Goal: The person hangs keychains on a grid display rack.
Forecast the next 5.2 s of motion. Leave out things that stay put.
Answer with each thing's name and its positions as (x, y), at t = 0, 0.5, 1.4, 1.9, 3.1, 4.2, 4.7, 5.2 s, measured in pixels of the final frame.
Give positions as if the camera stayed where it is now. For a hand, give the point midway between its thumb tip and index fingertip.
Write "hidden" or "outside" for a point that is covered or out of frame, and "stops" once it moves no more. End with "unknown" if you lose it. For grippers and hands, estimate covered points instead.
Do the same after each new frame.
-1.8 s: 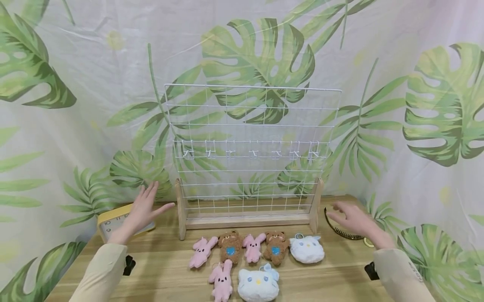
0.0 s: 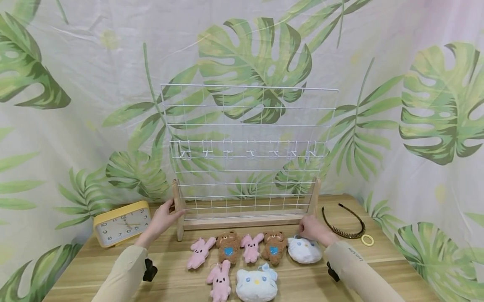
white cat plush keychain: (305, 251) (305, 251) (306, 252) (311, 246) (317, 183) (310, 183) stops
right hand: (292, 231) (296, 233) (297, 228) (302, 222) (313, 158) (308, 159) (306, 179) (269, 217)

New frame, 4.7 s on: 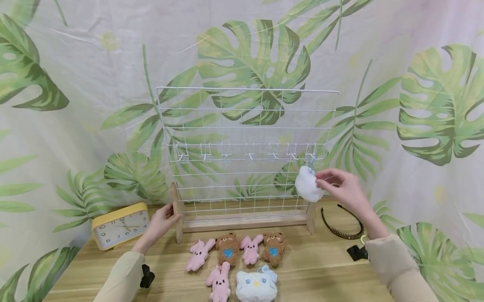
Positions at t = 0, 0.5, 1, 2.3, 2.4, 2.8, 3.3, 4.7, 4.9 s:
brown bear plush keychain: (273, 249) (273, 249) (273, 249) (276, 243) (276, 239) (281, 215) (293, 183) (294, 183) (290, 185)
right hand: (305, 180) (269, 218) (268, 226) (267, 225) (269, 222) (275, 201) (288, 165) stops

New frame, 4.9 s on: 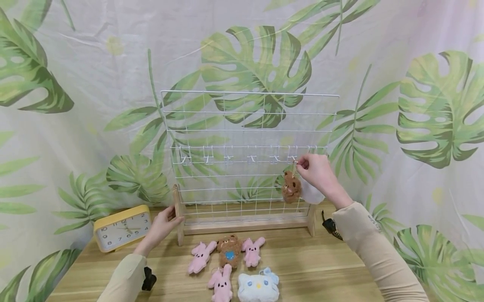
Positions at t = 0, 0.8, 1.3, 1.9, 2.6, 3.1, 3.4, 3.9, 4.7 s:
pink bunny plush keychain: (253, 253) (253, 253) (253, 253) (253, 253) (251, 254) (253, 255) (255, 255) (267, 235) (274, 192)
right hand: (289, 166) (269, 200) (249, 229) (243, 237) (245, 240) (247, 228) (251, 224) (259, 210) (271, 161)

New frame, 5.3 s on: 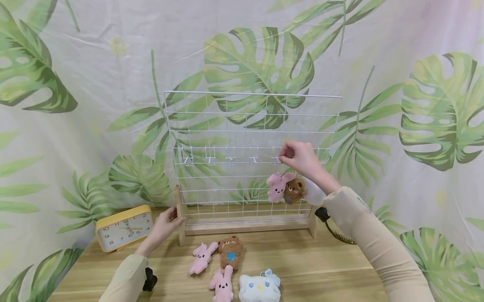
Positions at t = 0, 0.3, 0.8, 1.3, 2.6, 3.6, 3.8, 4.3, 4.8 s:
brown bear plush keychain: (231, 253) (231, 253) (231, 253) (231, 253) (231, 257) (232, 255) (232, 250) (247, 223) (259, 187)
right hand: (271, 157) (270, 157) (272, 159) (242, 208) (224, 235) (220, 233) (223, 230) (237, 207) (249, 170)

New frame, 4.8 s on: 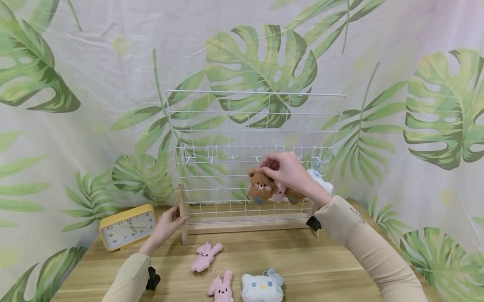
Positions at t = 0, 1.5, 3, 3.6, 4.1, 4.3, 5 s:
right hand: (252, 169) (254, 161) (205, 237) (204, 235) (202, 240) (202, 238) (206, 225)

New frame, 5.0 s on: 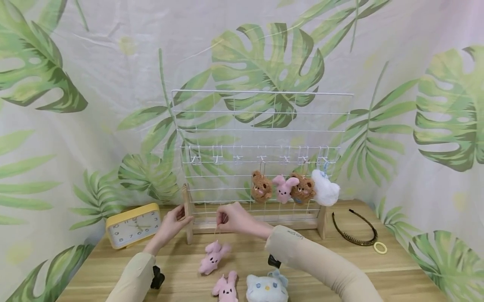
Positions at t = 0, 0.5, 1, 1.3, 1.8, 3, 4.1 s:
pink bunny plush keychain: (213, 258) (229, 230) (238, 195) (239, 186) (243, 185) (236, 184) (236, 184)
right hand: (210, 225) (224, 198) (229, 165) (231, 155) (232, 155) (244, 230) (263, 270)

